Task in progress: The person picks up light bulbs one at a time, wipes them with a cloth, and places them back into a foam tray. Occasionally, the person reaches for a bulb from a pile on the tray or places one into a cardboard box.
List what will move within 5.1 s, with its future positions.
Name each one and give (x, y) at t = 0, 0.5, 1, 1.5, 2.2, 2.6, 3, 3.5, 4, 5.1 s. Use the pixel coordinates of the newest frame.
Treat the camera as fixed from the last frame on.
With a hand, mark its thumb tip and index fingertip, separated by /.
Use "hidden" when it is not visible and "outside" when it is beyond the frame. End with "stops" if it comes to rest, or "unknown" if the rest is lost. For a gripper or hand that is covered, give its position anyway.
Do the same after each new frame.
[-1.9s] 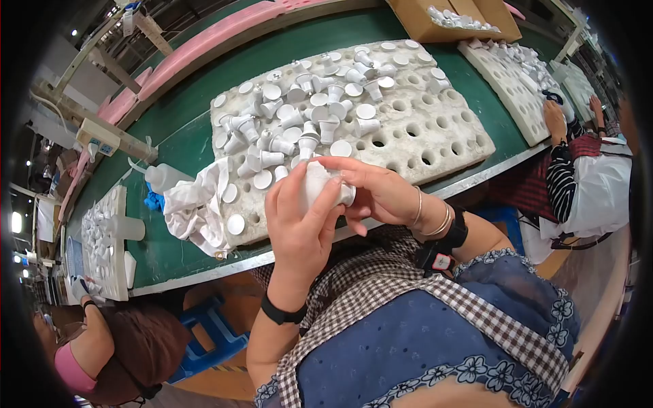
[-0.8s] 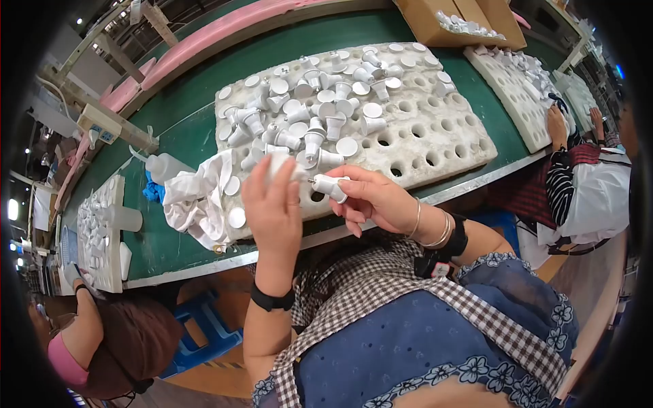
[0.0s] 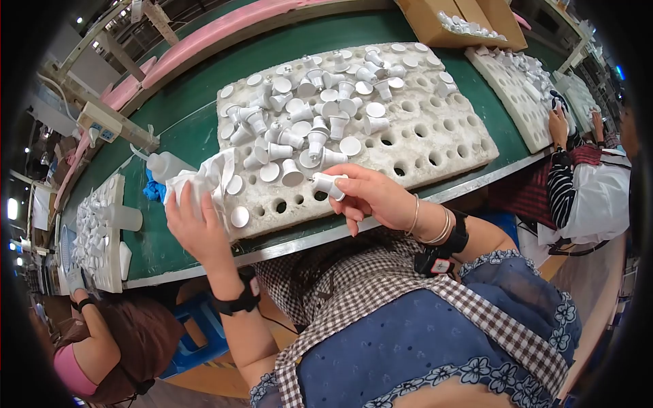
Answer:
white cleaning sponge: (187, 191) (195, 230) (203, 204) (190, 208) (213, 209) (262, 210) (276, 204) (274, 204) (245, 203) (250, 211)
crumpled white cloth: (206, 189) (220, 197) (251, 187) (223, 179) (222, 174) (214, 180) (214, 180) (214, 180) (214, 180) (242, 185)
small white light bulb: (329, 185) (295, 194) (279, 208) (301, 184) (358, 173) (297, 196) (305, 198) (307, 204) (310, 195) (277, 205)
left hand: (204, 197)/(186, 182) (213, 214)/(195, 200) (214, 186)/(201, 178) (202, 203)/(180, 188) (227, 206)/(202, 184) (280, 222)/(257, 192) (285, 211)/(276, 185) (278, 209)/(271, 185) (255, 205)/(245, 184) (264, 204)/(246, 185)
right hand: (337, 180)/(320, 183) (302, 200)/(287, 191) (286, 204)/(268, 205) (307, 183)/(291, 177) (360, 176)/(349, 173) (303, 194)/(294, 194) (314, 188)/(303, 197) (314, 196)/(300, 202) (317, 202)/(302, 193) (281, 222)/(269, 199)

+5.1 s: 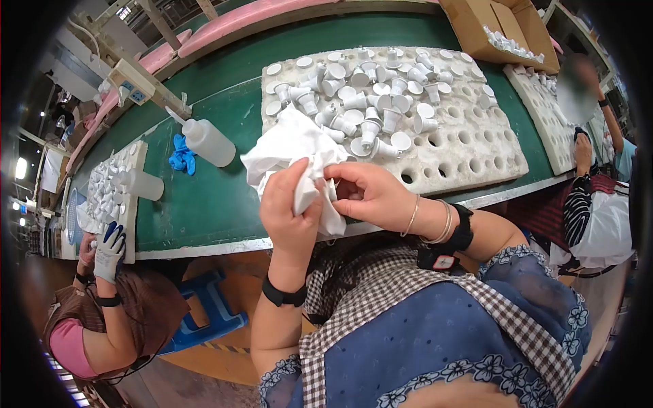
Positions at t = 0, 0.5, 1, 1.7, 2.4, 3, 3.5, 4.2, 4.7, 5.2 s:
white cleaning sponge: (303, 191) (224, 173) (214, 224) (330, 206) (370, 179) (343, 174) (359, 183) (334, 191) (342, 179) (361, 181)
crumpled white cloth: (294, 163) (263, 152) (254, 160) stops
small white light bulb: (331, 188) (353, 158) (504, 18) hidden hidden hidden hidden hidden hidden hidden
small white light bulb: (433, 94) (433, 94) (433, 94) (433, 87) (385, 189) (362, 186) (378, 191) (379, 171) (380, 188) (380, 191)
left hand: (318, 185)/(304, 163) (235, 174)/(211, 159) (226, 219)/(204, 198) (337, 220)/(317, 181) (379, 202)/(379, 178) (357, 189)/(353, 170) (370, 201)/(370, 180) (352, 200)/(340, 175) (352, 192)/(347, 173) (372, 203)/(377, 181)
right hand: (333, 206)/(322, 181) (360, 179)/(346, 152) (504, 12)/(497, 15) (430, 96)/(436, 86) (373, 193)/(364, 169) (367, 194)/(358, 176) (368, 191)/(359, 174) (378, 183)/(366, 170) (379, 201)/(369, 154) (384, 170)/(357, 172)

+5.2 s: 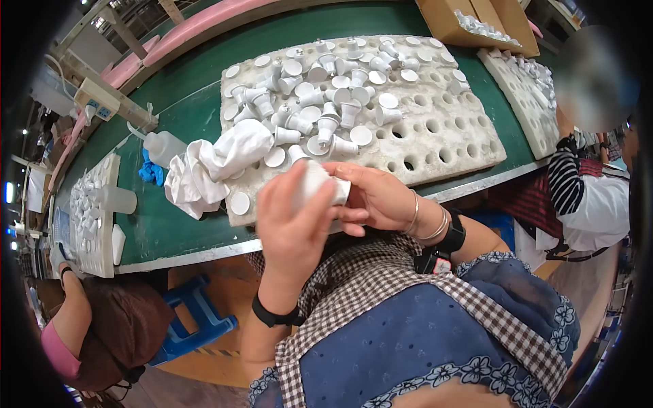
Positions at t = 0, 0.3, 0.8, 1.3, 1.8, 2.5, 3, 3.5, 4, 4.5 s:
white cleaning sponge: (312, 184) (303, 189) (278, 179) (319, 185) (192, 185) (192, 198) (136, 211) (160, 230) (218, 211) (300, 179)
crumpled white cloth: (214, 167) (214, 167) (214, 167) (214, 167) (229, 158) (235, 177) (225, 195) stops
small white light bulb: (339, 191) (335, 190) (325, 182) (341, 195) (309, 177) (265, 199) (484, 5) hidden hidden hidden
small white light bulb: (409, 75) (409, 75) (409, 75) (409, 75) (409, 75) (409, 75) (409, 75) (411, 75) (406, 96) (335, 185)
left hand: (326, 205)/(329, 182) (305, 194)/(290, 165) (284, 185)/(276, 162) (335, 209)/(337, 185) (202, 188)/(180, 170) (206, 179)/(195, 173) (142, 198)/(131, 196) (175, 227)/(138, 213) (227, 224)/(206, 198) (321, 198)/(314, 175)
right hand: (339, 169)/(313, 172) (338, 170)/(306, 181) (335, 180)/(315, 167) (340, 172)/(315, 181) (316, 185)/(302, 148) (274, 188)/(257, 167) outside (409, 85)/(415, 74) (402, 110)/(405, 76) (339, 200)/(324, 151)

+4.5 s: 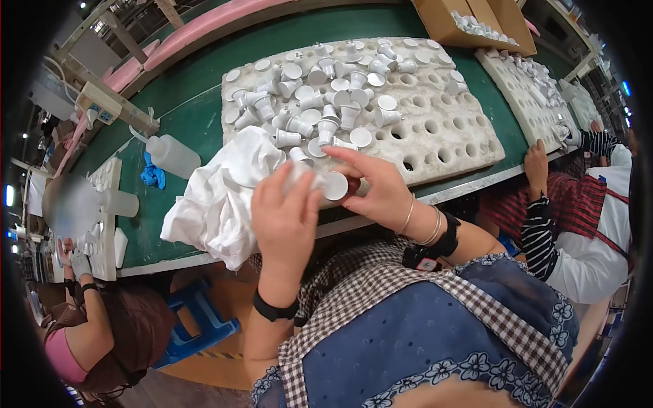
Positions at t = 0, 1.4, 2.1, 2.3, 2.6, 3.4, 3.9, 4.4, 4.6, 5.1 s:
white cleaning sponge: (301, 181) (322, 186) (320, 206) (305, 195) (294, 181) (306, 199) (298, 206) (270, 203) (293, 198) (292, 205)
small white light bulb: (335, 186) (364, 169) (349, 198) (342, 195) (340, 197) (342, 185) (327, 201) (316, 187) (318, 190) (324, 196)
left hand: (321, 199)/(315, 176) (340, 210)/(328, 180) (335, 212)/(317, 182) (318, 206)/(297, 175) (311, 204)/(299, 175) (328, 217)/(303, 181) (312, 215)/(296, 186) (288, 209)/(259, 178) (321, 220)/(294, 186) (310, 211)/(295, 184)
right hand: (340, 201)/(324, 153) (359, 184)/(346, 158) (339, 216)/(335, 191) (339, 209)/(331, 183) (350, 185)/(331, 185) (342, 178)/(325, 172) (327, 191)/(314, 201) (324, 194)/(312, 171) (336, 173)/(315, 181) (328, 191)/(316, 189)

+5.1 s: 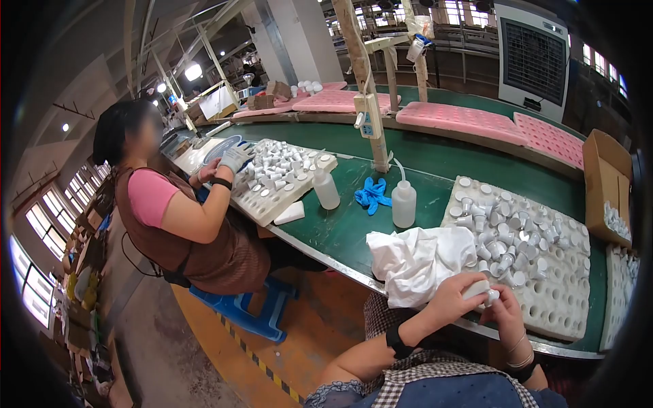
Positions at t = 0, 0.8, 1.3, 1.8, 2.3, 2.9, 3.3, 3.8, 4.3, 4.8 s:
white cleaning sponge: (475, 291) (491, 289) (478, 266) (414, 256) (442, 256) (382, 234) (420, 251) (475, 284) (470, 286) (504, 293)
crumpled white cloth: (418, 262) (418, 262) (418, 262) (425, 257) (444, 275) (418, 256) stops
small white light bulb: (492, 297) (493, 295) (494, 293) (490, 284) (475, 289) (620, 220) hidden hidden hidden hidden
small white light bulb: hidden hidden (564, 243) (564, 243) (564, 243) (564, 243) (564, 243) (560, 242) (568, 253) (552, 267)
left hand: (483, 300)/(484, 280) (492, 306)/(499, 283) (481, 279)/(486, 263) (423, 261)/(419, 239) (458, 256)/(454, 242) (395, 231)/(381, 210) (436, 261)/(409, 227) (484, 292)/(480, 269) (478, 293)/(476, 270) (504, 308)/(511, 278)
right hand: (498, 295)/(488, 291) (505, 292)/(489, 293) (504, 286)/(491, 292) (491, 291)/(488, 278) (479, 294)/(475, 282) (625, 216)/(621, 217) (581, 240)/(579, 237) (560, 251)/(563, 238) (568, 259)/(571, 253) (490, 315)/(492, 295)

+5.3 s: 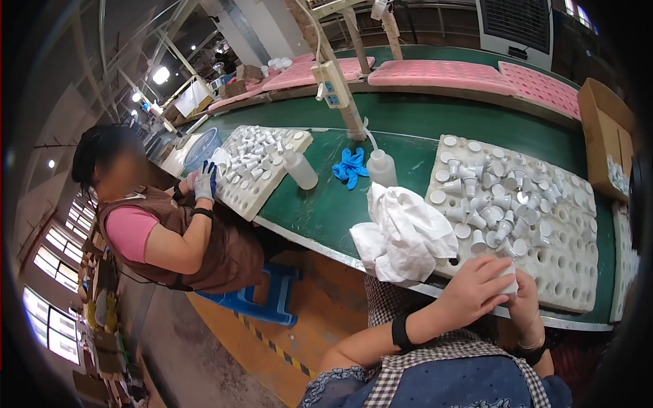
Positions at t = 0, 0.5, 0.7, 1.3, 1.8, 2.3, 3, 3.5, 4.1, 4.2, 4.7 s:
white cleaning sponge: (506, 278) (496, 264) (505, 272) (490, 249) (500, 265) (496, 259) (489, 251) (490, 254) (483, 246) (491, 252) (483, 248)
small white light bulb: (534, 255) (505, 276) (504, 277) (500, 278) (500, 282) (525, 264) (506, 278) (503, 284) (501, 266) (501, 267) (497, 272)
left hand: (501, 299)/(512, 274) (496, 284)/(505, 262) (498, 290)/(508, 271) (492, 269)/(500, 254) (498, 284)/(505, 262) (497, 274)/(502, 253) (490, 269)/(499, 254) (487, 268)/(493, 248) (481, 257)/(482, 244) (486, 261)/(489, 244) (483, 264)/(492, 249)
right hand: (496, 291)/(496, 276) (495, 287)/(498, 274) (495, 284)/(496, 272) (497, 285)/(499, 272) (498, 288)/(499, 268) (525, 266)/(518, 255) (504, 281)/(501, 266) (513, 273)/(498, 267) (500, 278)/(503, 262) (504, 275)/(502, 259) (512, 266)/(492, 263)

